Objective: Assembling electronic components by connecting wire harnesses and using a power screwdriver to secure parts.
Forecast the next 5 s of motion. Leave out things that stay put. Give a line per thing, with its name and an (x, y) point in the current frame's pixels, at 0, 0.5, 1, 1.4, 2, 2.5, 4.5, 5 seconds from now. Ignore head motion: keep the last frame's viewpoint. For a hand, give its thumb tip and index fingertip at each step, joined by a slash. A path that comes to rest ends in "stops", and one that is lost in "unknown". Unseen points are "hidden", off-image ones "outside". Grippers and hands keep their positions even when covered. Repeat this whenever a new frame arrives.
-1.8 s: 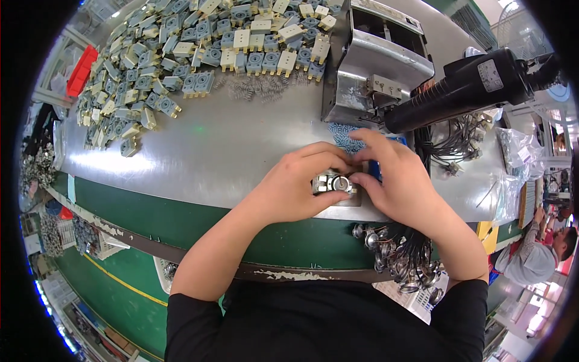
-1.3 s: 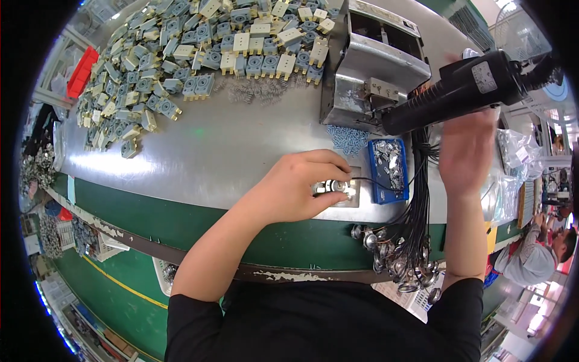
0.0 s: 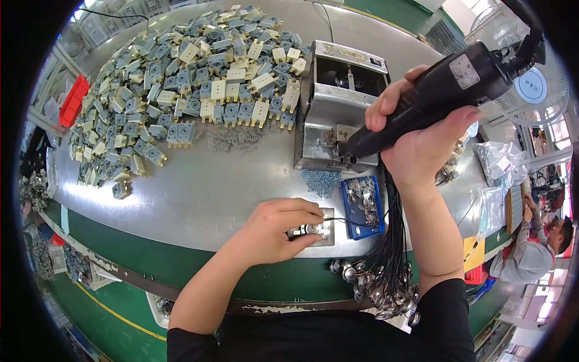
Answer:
black electric screwdriver: (427, 100) (425, 190) (414, 192) (418, 214) (452, 116) (427, 93) (421, 170) (401, 173)
left hand: (314, 239)/(318, 222) (315, 235)/(320, 219) (319, 238)/(321, 221) (320, 235)/(321, 221) (315, 236)/(321, 219) (315, 237)/(321, 220) (318, 225)/(306, 221) (323, 237)/(313, 222)
right hand: (493, 122)/(402, 63) (495, 235)/(377, 112) (478, 245)/(367, 132) (467, 247)/(350, 154) (526, 169)/(434, 54) (488, 107)/(403, 51) (503, 230)/(355, 104) (459, 233)/(325, 123)

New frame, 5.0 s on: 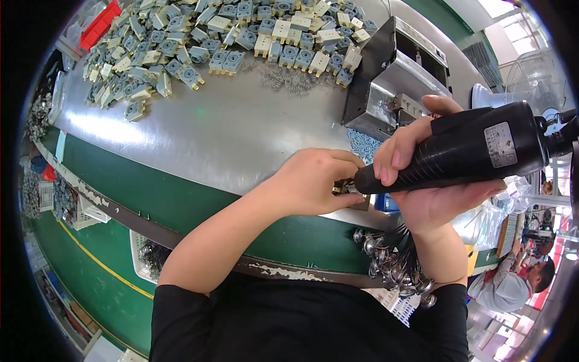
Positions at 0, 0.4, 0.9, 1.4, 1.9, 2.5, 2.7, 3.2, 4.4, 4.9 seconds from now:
black electric screwdriver: (457, 152) (452, 170) (447, 178) (459, 117) (470, 123) stops
thermostat switch with metal capsule and black lead: (345, 186) (343, 186) (341, 185) (349, 192) (351, 208) (345, 206) (497, 194) hidden hidden hidden
round metal capsule with black lead: hidden hidden hidden hidden hidden hidden hidden hidden (344, 189) (322, 186)
left hand: (357, 202)/(349, 185) (355, 202)/(352, 184) (355, 202)/(352, 184) (352, 202)/(364, 183) (348, 217)/(355, 205) (350, 216)/(350, 187) (350, 252)/(364, 218) (345, 246)/(343, 224) (342, 195)/(346, 182) (329, 195)/(327, 186)
right hand: (520, 197)/(414, 84) (500, 235)/(414, 129) (498, 219)/(405, 110) (504, 141)/(445, 70) (374, 219)/(371, 194) (367, 212)/(372, 195) (481, 179)/(477, 174) (490, 130)/(500, 134) (376, 206)/(379, 195) (364, 206)/(364, 197)

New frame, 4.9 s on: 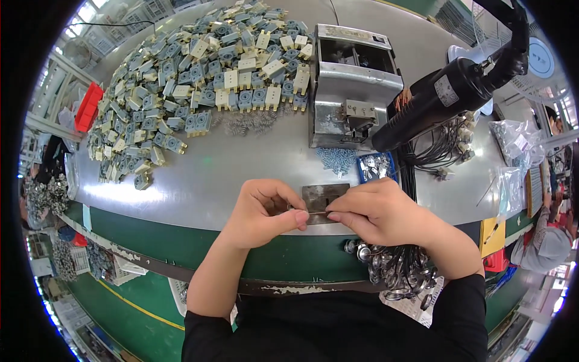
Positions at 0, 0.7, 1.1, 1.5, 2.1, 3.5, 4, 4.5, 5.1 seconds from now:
round metal capsule with black lead: (291, 212) (328, 225) (335, 243) (332, 232) (318, 191) (362, 200) (338, 202) (432, 185) (443, 188)
grey and cream switch body: (171, 143) (171, 143) (171, 143) (171, 143) (171, 143) (177, 161) (200, 185) (283, 233) (326, 206)
left hand: (302, 218)/(299, 210) (327, 230)/(341, 210) (336, 255)/(342, 241) (330, 236)/(343, 228) (324, 197)/(323, 187) (182, 172)/(183, 157) (213, 194)/(202, 170) (296, 233)/(288, 213) (331, 216)/(328, 205)
right hand: (335, 220)/(331, 213) (349, 226)/(347, 219) (340, 245)/(357, 229) (342, 220)/(339, 209) (349, 213)/(326, 184) (387, 197)/(381, 183) (383, 191)/(382, 185) (399, 183)/(393, 177) (412, 185)/(402, 183)

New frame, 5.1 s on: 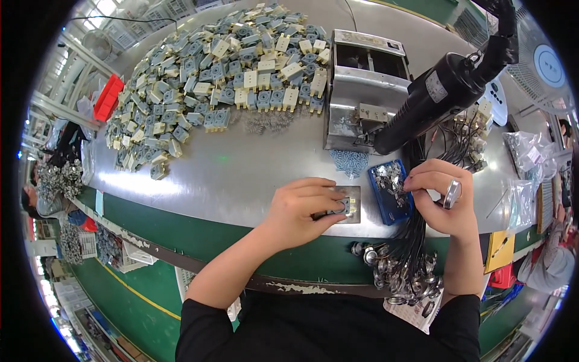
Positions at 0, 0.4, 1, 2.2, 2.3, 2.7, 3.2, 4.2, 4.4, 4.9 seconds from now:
round metal capsule with black lead: (451, 195) (436, 207) (426, 205) (390, 185) (388, 178) (378, 192) (372, 171) (338, 202) stops
left hand: (340, 217)/(339, 207) (325, 191)/(324, 175) (286, 138)/(283, 132) (322, 181)/(327, 169) (321, 178)/(330, 168) (334, 202)/(339, 193) (340, 215)/(342, 202) (339, 213)/(338, 192) (343, 214)/(341, 194) (344, 217)/(345, 199)
right hand: (421, 190)/(412, 188) (416, 198)/(405, 196) (410, 199)/(401, 197) (402, 220)/(392, 215) (403, 209)/(392, 211) (395, 204)/(384, 204) (392, 191)/(379, 181) (363, 202)/(359, 194) (365, 204)/(363, 198) (368, 210)/(363, 204)

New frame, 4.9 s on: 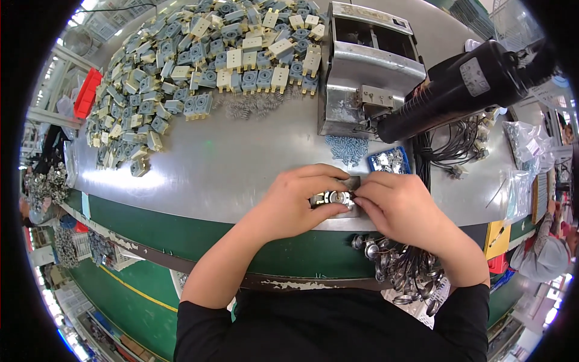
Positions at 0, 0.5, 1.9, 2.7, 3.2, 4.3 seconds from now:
black electric screwdriver: (454, 92) (454, 92) (454, 92) (448, 82) (458, 49) (447, 159)
right hand: (369, 203)/(363, 196) (368, 197)/(364, 192) (358, 191)/(349, 173) (510, 99)/(413, 40) (521, 61)/(430, 9) (518, 216)/(397, 84)

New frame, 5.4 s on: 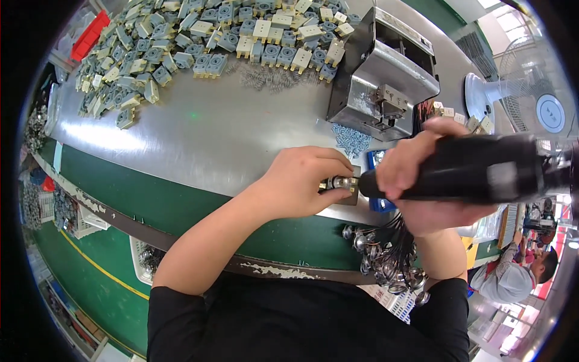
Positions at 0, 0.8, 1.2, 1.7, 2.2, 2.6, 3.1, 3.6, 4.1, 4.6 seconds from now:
black electric screwdriver: (457, 172) (476, 92) (471, 94) (446, 140) (441, 142) (441, 165) (434, 162) (428, 100) (457, 112) (457, 112)
round metal capsule with black lead: (338, 183) (336, 183) (337, 184) (335, 182) (335, 182) (333, 182) (331, 183) (342, 201) (341, 192) (341, 194)
grey and cream switch body: (334, 185) (331, 185) (331, 186) (330, 184) (331, 184) (329, 184) (327, 185) (335, 203) (333, 192) (331, 196)
left hand: (344, 194)/(346, 177) (340, 196)/(347, 177) (342, 197)/(347, 177) (344, 196)/(342, 177) (346, 199)/(347, 174) (342, 196)/(342, 179) (343, 197)/(342, 179) (341, 206)/(347, 193) (338, 203)/(340, 186) (333, 205)/(329, 186)
right hand: (517, 221)/(438, 100) (526, 116)/(466, 47) (523, 123)/(458, 53) (511, 191)/(402, 68) (499, 191)/(397, 73) (486, 220)/(386, 111) (493, 236)/(393, 105) (464, 133)/(421, 65) (353, 218)/(354, 186) (352, 206)/(358, 187)

